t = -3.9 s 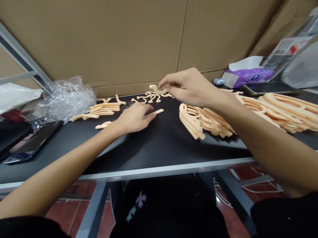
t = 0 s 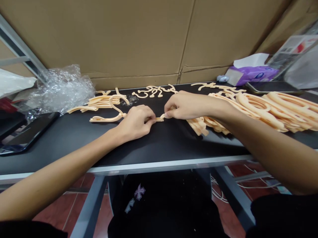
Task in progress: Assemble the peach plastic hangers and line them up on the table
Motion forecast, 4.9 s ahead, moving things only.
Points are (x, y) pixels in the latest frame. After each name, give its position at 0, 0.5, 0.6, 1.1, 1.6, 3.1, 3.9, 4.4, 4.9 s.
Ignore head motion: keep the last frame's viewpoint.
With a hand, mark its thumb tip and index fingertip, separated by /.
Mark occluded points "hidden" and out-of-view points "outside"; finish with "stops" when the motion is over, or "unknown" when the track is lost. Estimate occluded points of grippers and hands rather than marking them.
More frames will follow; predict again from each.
peach folding hanger: (124, 117) (123, 117) (123, 117) (121, 116) (116, 114) (141, 106) (148, 98) (145, 83) (142, 78)
small curved peach hanger end clip: (164, 116) (164, 116) (164, 116) (161, 113) (165, 98) hidden hidden hidden hidden
left hand: (151, 120)/(154, 124) (150, 119)/(153, 123) (151, 119)/(153, 123) (148, 116)/(150, 118) (145, 109)/(145, 110) (135, 105)/(138, 105) (132, 100)/(132, 102) (133, 96)/(131, 106) (124, 84)/(129, 89)
right hand: (167, 114)/(169, 121) (170, 115)/(169, 121) (171, 114)/(170, 120) (163, 107)/(159, 112) (169, 101)/(175, 107) (168, 112)/(163, 118) (162, 104)/(165, 108) (166, 96)/(166, 99) (163, 93)/(161, 95)

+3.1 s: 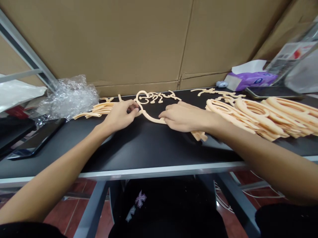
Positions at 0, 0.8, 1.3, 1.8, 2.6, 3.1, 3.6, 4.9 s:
peach folding hanger: (143, 112) (149, 105) (146, 91) (142, 87) (138, 102) (136, 104) (146, 104) (148, 108)
left hand: (137, 111)/(139, 111) (134, 106)/(134, 108) (134, 102)/(133, 112) (126, 92)/(130, 96) (131, 95)/(131, 97) (134, 98)/(134, 96) (142, 106)/(139, 101) (149, 123)/(144, 101)
right hand: (168, 118)/(164, 123) (162, 110)/(165, 114) (166, 102)/(165, 105) (162, 100)/(160, 102) (165, 107)/(160, 110) (164, 108)/(160, 112) (162, 107)/(155, 105) (158, 112)/(154, 107)

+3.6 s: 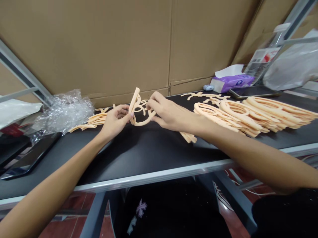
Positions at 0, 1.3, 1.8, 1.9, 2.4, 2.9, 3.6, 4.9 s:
peach folding hanger: (139, 113) (141, 117) (145, 122) (144, 124) (169, 103) (180, 116) (182, 122) (184, 124)
left hand: (136, 115)/(132, 110) (143, 130)/(137, 110) (147, 135)/(143, 114) (147, 136)/(144, 115) (146, 125)/(143, 110) (149, 130)/(148, 118) (149, 131)/(149, 120) (167, 142)/(169, 137)
right hand: (154, 114)/(147, 113) (151, 119)/(147, 115) (155, 129)/(153, 118) (155, 131)/(150, 118) (171, 113)/(173, 101) (176, 121)/(186, 115) (169, 117)/(177, 110) (169, 121)/(181, 115)

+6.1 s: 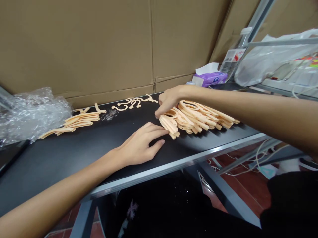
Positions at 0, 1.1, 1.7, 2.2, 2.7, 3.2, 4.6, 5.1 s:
peach hanger arm strip: hidden hidden hidden hidden (77, 126) (99, 125) (100, 126) (106, 119)
peach hanger hook: (122, 108) (122, 108) (122, 108) (122, 108) (122, 108) (122, 108) (98, 106) (102, 110)
left hand: (164, 141)/(171, 134) (163, 140)/(172, 137) (163, 141)/(170, 135) (88, 118)/(91, 117) (74, 132)/(79, 128) (106, 125)/(109, 123) (104, 119)/(104, 112) (107, 120)/(107, 121)
right hand: (157, 118)/(166, 114) (155, 121)/(167, 115) (149, 117)/(160, 109) (105, 174)/(105, 176) (109, 162)/(112, 164) (108, 163)/(109, 163) (108, 162)/(108, 162) (109, 159)/(111, 161)

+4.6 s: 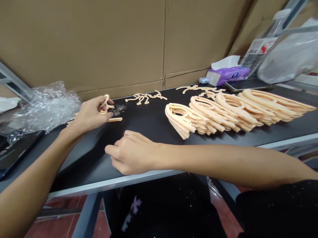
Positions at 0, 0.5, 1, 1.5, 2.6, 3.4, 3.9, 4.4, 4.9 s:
peach hanger arm strip: (107, 120) (113, 114) (120, 112) (138, 106) (125, 105) (118, 103) (118, 99) (97, 86) (114, 103)
peach hanger hook: (106, 100) (110, 105) (110, 101) (107, 98) (121, 109) (122, 109) (124, 103) (123, 102) (129, 89)
left hand: (111, 114)/(112, 106) (114, 115)/(114, 116) (122, 109)/(123, 109) (111, 95)/(119, 99) (123, 123)/(126, 123) (127, 115)/(126, 112) (122, 102)/(120, 106) (110, 97)/(109, 97) (118, 112)/(120, 104)
right hand: (114, 157)/(114, 157) (114, 154)/(117, 156) (114, 124)/(114, 128) (124, 116)/(123, 114) (113, 117)/(121, 120) (115, 114)/(120, 120) (117, 113)/(120, 122) (122, 113)/(121, 114) (127, 106)/(128, 103)

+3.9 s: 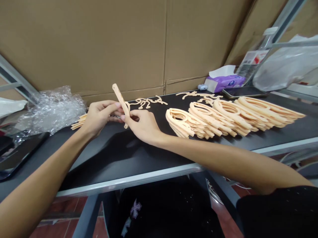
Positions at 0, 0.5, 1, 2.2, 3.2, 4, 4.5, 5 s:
peach hanger arm strip: (123, 104) (103, 92) (117, 107) (115, 111) (110, 112) (108, 121) (109, 125) (108, 126)
peach hanger hook: (127, 107) (127, 106) (133, 95) (135, 97) (136, 102) (135, 107) (134, 108) (132, 110)
left hand: (126, 106)/(124, 110) (115, 102)/(114, 101) (121, 116)/(123, 108) (127, 113)/(118, 111) (121, 114)/(113, 113) (122, 121)/(122, 120) (131, 129)/(129, 128) (129, 131)/(126, 131)
right hand: (121, 117)/(123, 125) (126, 117)/(124, 117) (130, 111)/(131, 108) (134, 109)/(135, 108) (132, 112)/(133, 111) (134, 117)/(133, 115) (134, 119)/(133, 117) (131, 120)/(131, 120)

